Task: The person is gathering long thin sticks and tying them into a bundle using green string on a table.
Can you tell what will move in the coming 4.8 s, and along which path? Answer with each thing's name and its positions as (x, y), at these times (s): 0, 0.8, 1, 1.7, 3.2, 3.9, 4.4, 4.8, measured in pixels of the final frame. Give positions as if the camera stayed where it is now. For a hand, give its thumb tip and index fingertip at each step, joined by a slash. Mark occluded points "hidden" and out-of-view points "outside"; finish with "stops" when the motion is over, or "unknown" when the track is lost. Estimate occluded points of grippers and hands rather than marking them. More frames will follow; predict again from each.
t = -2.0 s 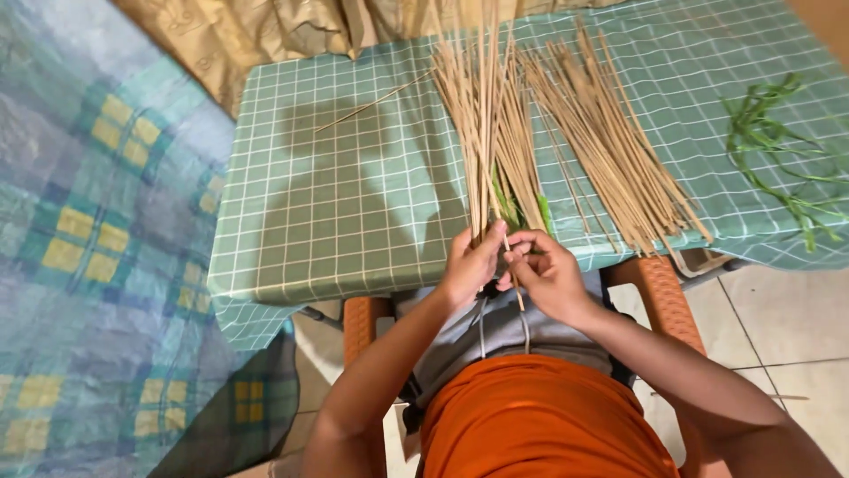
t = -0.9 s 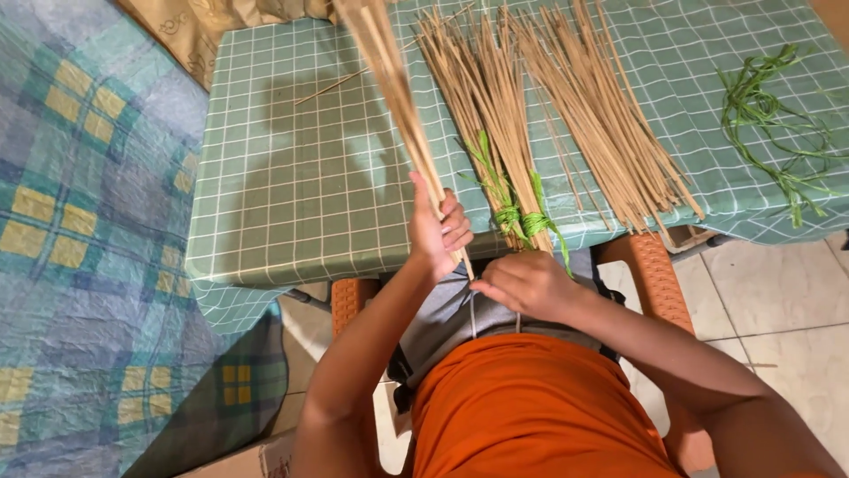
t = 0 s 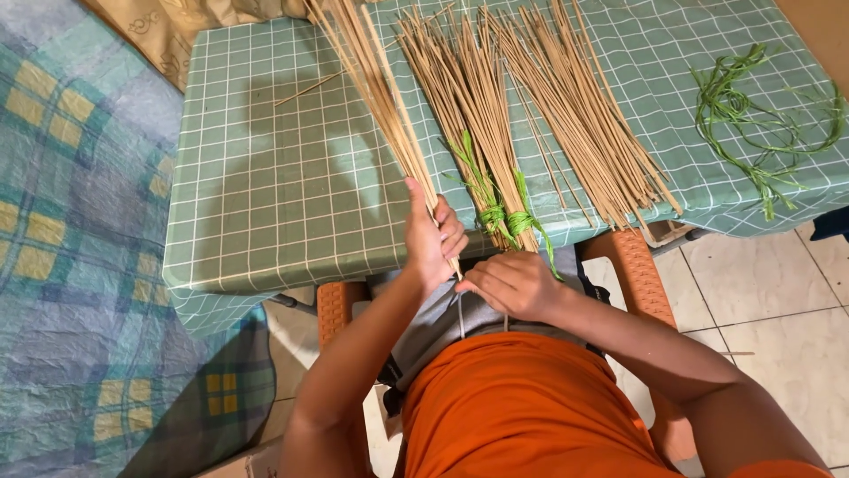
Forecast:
untied bunch of long thin sticks: (395, 122) (375, 93) (352, 84) (349, 85) (453, 126) (369, 128) stops
left hand: (402, 184)/(437, 221) (394, 180)/(429, 217) (384, 179)/(419, 214) (386, 176)/(419, 211) (476, 195)/(475, 219) (413, 176)/(426, 217) (427, 180)/(426, 223) (427, 178)/(426, 220)
right hand: (464, 280)/(470, 278) (551, 183)/(572, 194) (579, 180)/(582, 172) (610, 172)/(617, 137) (472, 244)/(489, 224) (470, 272)/(470, 271) (474, 296)/(485, 288) (472, 286)/(485, 285)

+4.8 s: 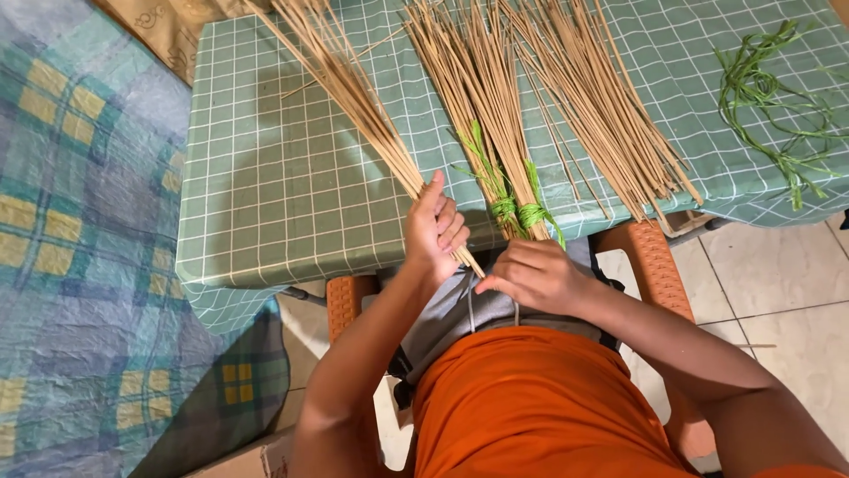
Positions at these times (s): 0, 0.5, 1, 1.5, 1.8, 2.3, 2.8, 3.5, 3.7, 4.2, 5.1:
untied bunch of long thin sticks: (374, 126) (404, 119) (383, 90) (371, 79) (373, 83) (421, 107) (438, 114) (423, 107) (435, 106) (413, 104) (410, 104)
left hand: (434, 170)/(433, 214) (467, 188)/(461, 231) (462, 186)/(457, 226) (448, 179)/(440, 213) (448, 179)/(440, 212) (476, 191)/(471, 198) (469, 186)/(474, 215) (423, 173)/(458, 212) (433, 178)/(465, 218) (417, 172)/(450, 210) (416, 168)/(447, 205)
right hand: (481, 281)/(494, 280) (487, 269)/(497, 270) (495, 241)/(511, 237) (625, 159)/(623, 139) (640, 152)/(649, 126) (557, 184)/(552, 177) (470, 273)/(470, 262) (469, 288)/(469, 286) (479, 273)/(481, 272) (568, 173)/(590, 173) (624, 163)/(625, 136)

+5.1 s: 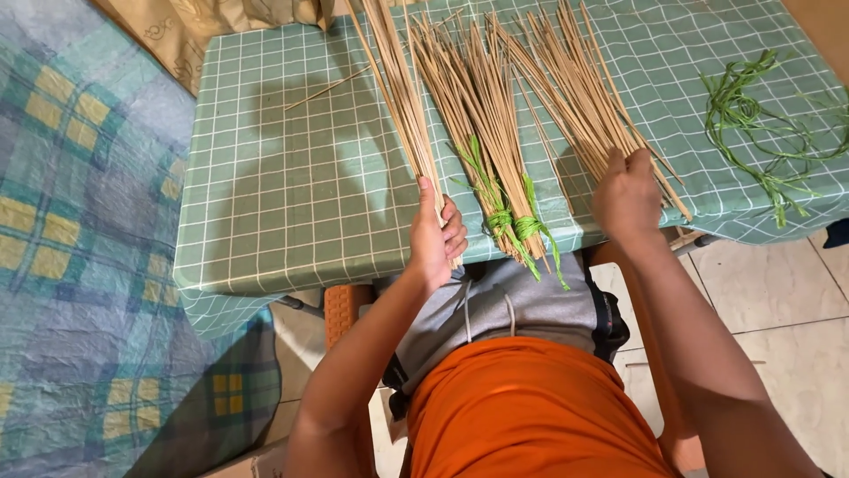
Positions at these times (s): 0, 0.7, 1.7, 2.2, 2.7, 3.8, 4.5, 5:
untied bunch of long thin sticks: (411, 119) (455, 127) (392, 133) (397, 136) (419, 131) (393, 104) (432, 133) (410, 138)
left hand: (416, 181)/(445, 217) (494, 207)/(497, 221) (434, 174)/(436, 216) (446, 182)/(439, 219) (470, 195)/(458, 233) (452, 191)/(443, 225) (482, 199)/(476, 225) (422, 180)/(449, 219)
right hand: (615, 180)/(616, 155) (497, 231)/(501, 215) (466, 314)/(475, 290) (468, 299)/(482, 289) (474, 283)/(491, 274) (625, 166)/(635, 125) (489, 256)/(488, 222) (473, 302)/(471, 267)

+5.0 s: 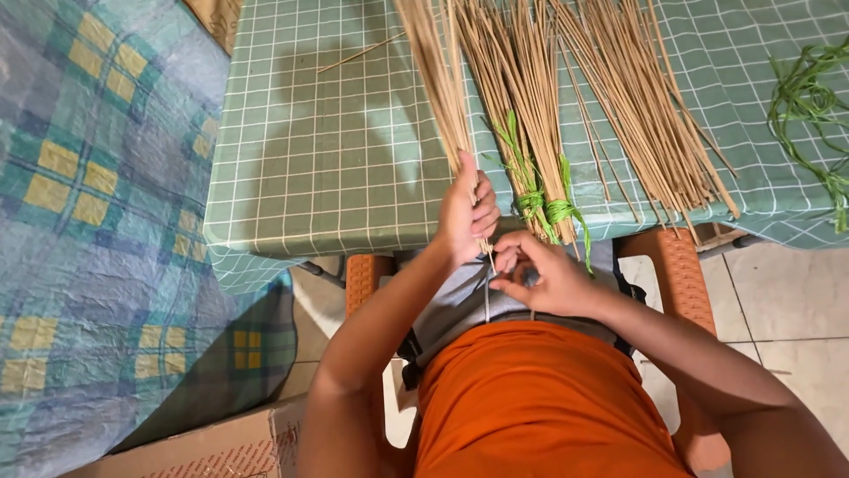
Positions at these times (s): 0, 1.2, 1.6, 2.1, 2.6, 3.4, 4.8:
untied bunch of long thin sticks: (447, 106) (445, 102) (401, 71) (405, 60) (438, 85) (426, 103) (460, 77)
left hand: (455, 153)/(480, 195) (495, 167)/(484, 206) (472, 159)/(464, 194) (475, 165)/(463, 197) (480, 157)/(486, 194) (460, 148)/(477, 175) (472, 153)/(488, 197)
right hand: (496, 283)/(497, 247) (504, 260)/(507, 257) (641, 155)/(650, 154) (676, 167)/(692, 130) (617, 163)/(608, 161) (514, 226)/(515, 235) (555, 208)/(573, 209)

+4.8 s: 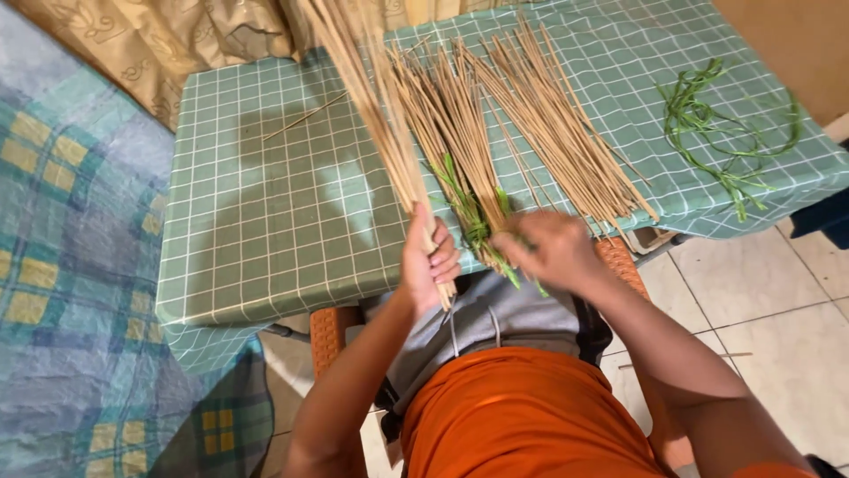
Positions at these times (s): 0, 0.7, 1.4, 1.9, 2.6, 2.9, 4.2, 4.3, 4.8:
untied bunch of long thin sticks: (390, 135) (368, 125) (376, 125) (382, 140) (387, 146) (414, 153) (387, 155) (386, 151) (357, 145)
left hand: (413, 200)/(434, 238) (422, 204)/(427, 233) (430, 209)/(431, 233) (432, 210)/(433, 233) (434, 211)/(433, 233) (464, 221)/(474, 238) (429, 210)/(438, 250) (435, 211)/(439, 250) (418, 206)/(417, 236)
right hand: (495, 240)/(513, 238) (593, 188)/(592, 160) (600, 174)/(604, 133) (576, 173)/(568, 144) (561, 178)/(556, 161) (466, 263)/(461, 239) (461, 315)/(476, 298) (478, 277)/(486, 269) (546, 181)/(546, 174)

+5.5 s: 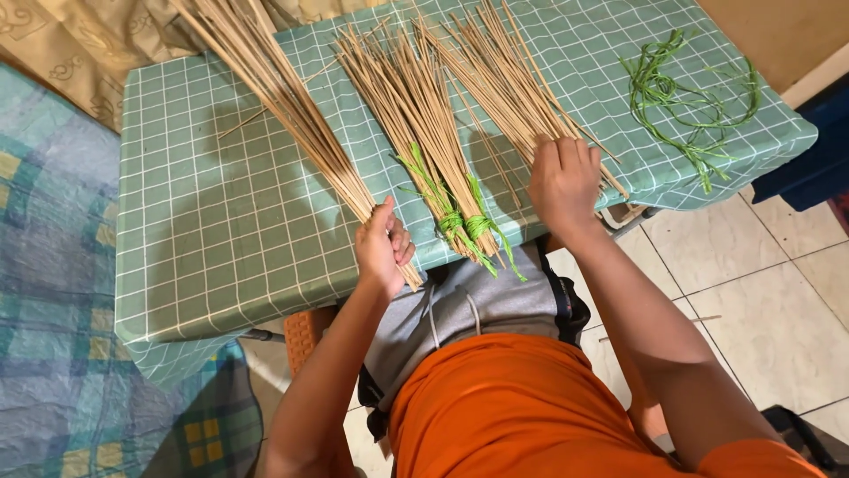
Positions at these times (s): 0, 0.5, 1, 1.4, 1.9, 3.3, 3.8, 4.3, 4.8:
untied bunch of long thin sticks: (314, 135) (351, 146) (380, 144) (337, 141) (322, 133) (351, 153) (334, 159) (339, 160) (328, 160)
long thin stick: (407, 149) (379, 158) (377, 176) hidden hidden hidden hidden hidden hidden
left hand: (386, 199)/(387, 229) (418, 207)/(418, 229) (430, 219)/(424, 234) (395, 199)/(400, 215) (398, 203)/(392, 207) (409, 204)/(419, 229) (371, 198)/(388, 236) (378, 195)/(389, 238) (370, 186)/(380, 230)
right hand: (541, 146)/(543, 145) (454, 243)/(449, 206) (428, 280)/(438, 264) (500, 196)/(519, 184) (532, 189)/(532, 166) (434, 273)/(418, 262) (452, 329)/(437, 289) (438, 299)/(441, 271) (433, 300)/(433, 286)

